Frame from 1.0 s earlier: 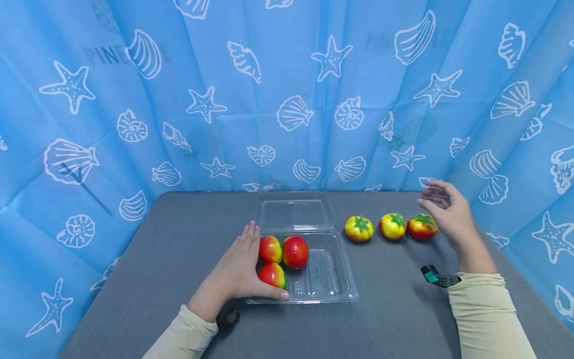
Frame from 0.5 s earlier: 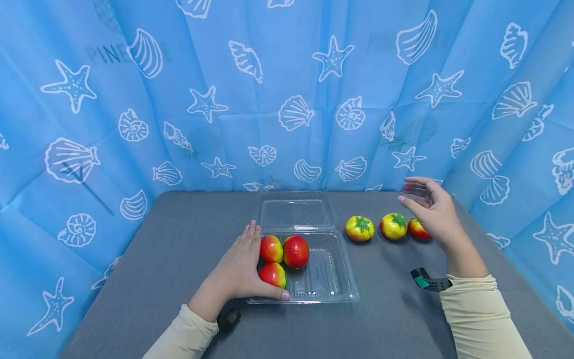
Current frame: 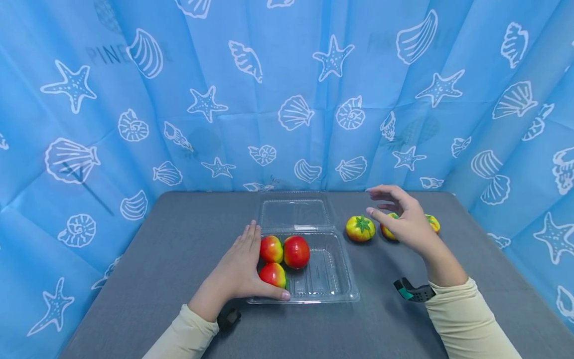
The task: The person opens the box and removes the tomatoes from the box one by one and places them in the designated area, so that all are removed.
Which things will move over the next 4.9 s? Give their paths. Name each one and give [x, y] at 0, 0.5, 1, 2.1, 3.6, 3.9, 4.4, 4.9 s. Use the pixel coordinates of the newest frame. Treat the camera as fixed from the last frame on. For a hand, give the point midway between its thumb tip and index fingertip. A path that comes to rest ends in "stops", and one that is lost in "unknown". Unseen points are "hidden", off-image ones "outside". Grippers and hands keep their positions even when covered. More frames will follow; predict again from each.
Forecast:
red and yellow tomato: [296, 252] [296, 252] [296, 252] [304, 259] [308, 256] [309, 253] [318, 241] [334, 229]
right hand: [374, 201] [336, 229] [315, 251] [314, 257] [316, 250] [316, 250] [329, 239] [347, 229]

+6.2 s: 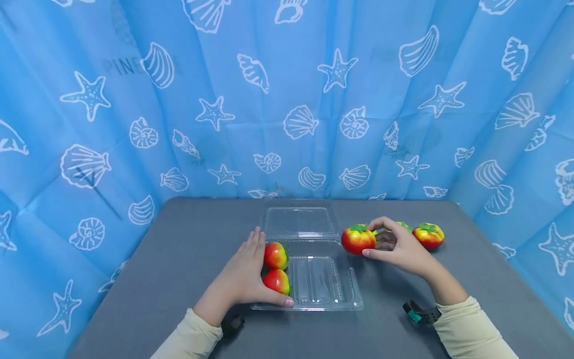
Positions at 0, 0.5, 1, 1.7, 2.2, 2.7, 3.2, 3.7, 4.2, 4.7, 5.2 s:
red and yellow tomato: [358, 239] [368, 239] [369, 245] [366, 255] [366, 257] stops
right hand: [372, 240] [383, 242] [383, 247] [380, 256] [380, 259] [382, 259] [383, 260] [382, 259] [383, 260] [383, 254] [378, 245]

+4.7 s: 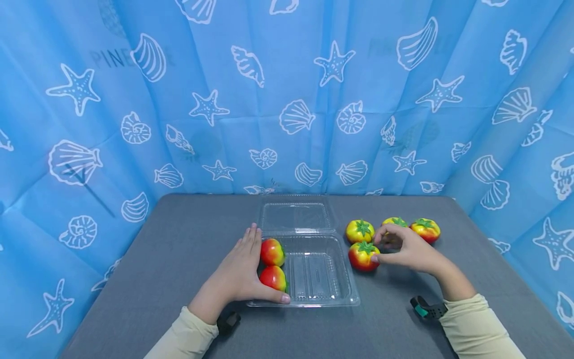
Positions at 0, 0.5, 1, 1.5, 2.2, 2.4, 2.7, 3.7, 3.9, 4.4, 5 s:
red and yellow tomato: [273, 279] [273, 279] [273, 279] [273, 279] [273, 279] [273, 279] [274, 281] [284, 282] [284, 281] [286, 280] [302, 262]
right hand: [380, 250] [375, 242] [365, 242] [328, 259] [291, 274] [290, 277] [288, 282] [292, 280] [292, 280] [294, 277] [313, 260]

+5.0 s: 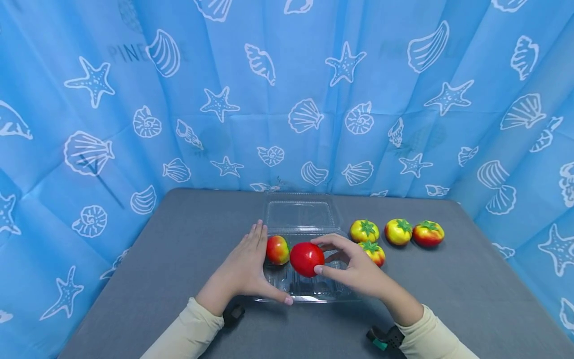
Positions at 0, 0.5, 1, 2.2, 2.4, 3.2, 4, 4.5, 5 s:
red and yellow tomato: [307, 259] [342, 246] [377, 234] [401, 243] [401, 245] [399, 254] stops
right hand: [319, 258] [355, 244] [392, 232] [419, 239] [418, 241] [416, 249] [416, 254] stops

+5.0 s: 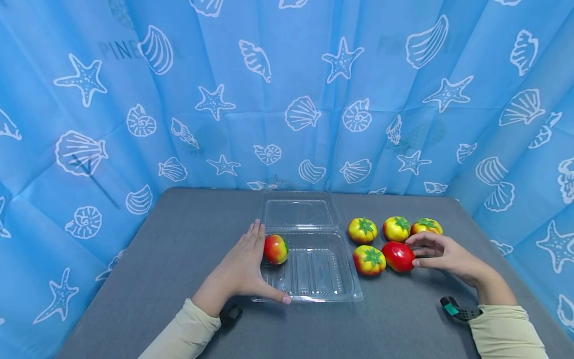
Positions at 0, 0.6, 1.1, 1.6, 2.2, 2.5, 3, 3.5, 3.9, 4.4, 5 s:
right hand: [417, 251] [418, 245] [418, 237] [413, 230] [402, 228] [397, 228] [387, 230] [378, 232] [371, 235] [348, 240] [307, 248]

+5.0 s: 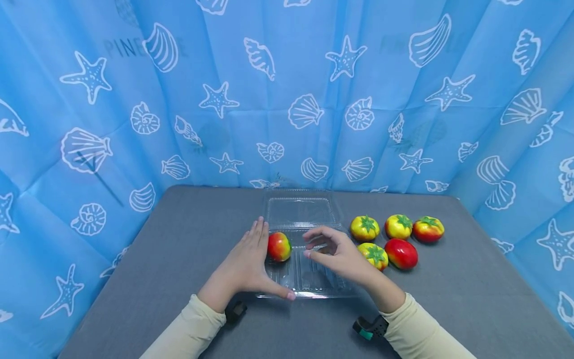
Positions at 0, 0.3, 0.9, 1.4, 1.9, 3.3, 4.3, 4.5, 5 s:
red and yellow tomato: [279, 247] [279, 247] [279, 247] [279, 247] [280, 247] [280, 266] [285, 258] [288, 254] [315, 240]
right hand: [311, 246] [301, 247] [295, 251] [292, 253] [293, 253] [290, 263] [294, 256] [299, 252] [328, 241]

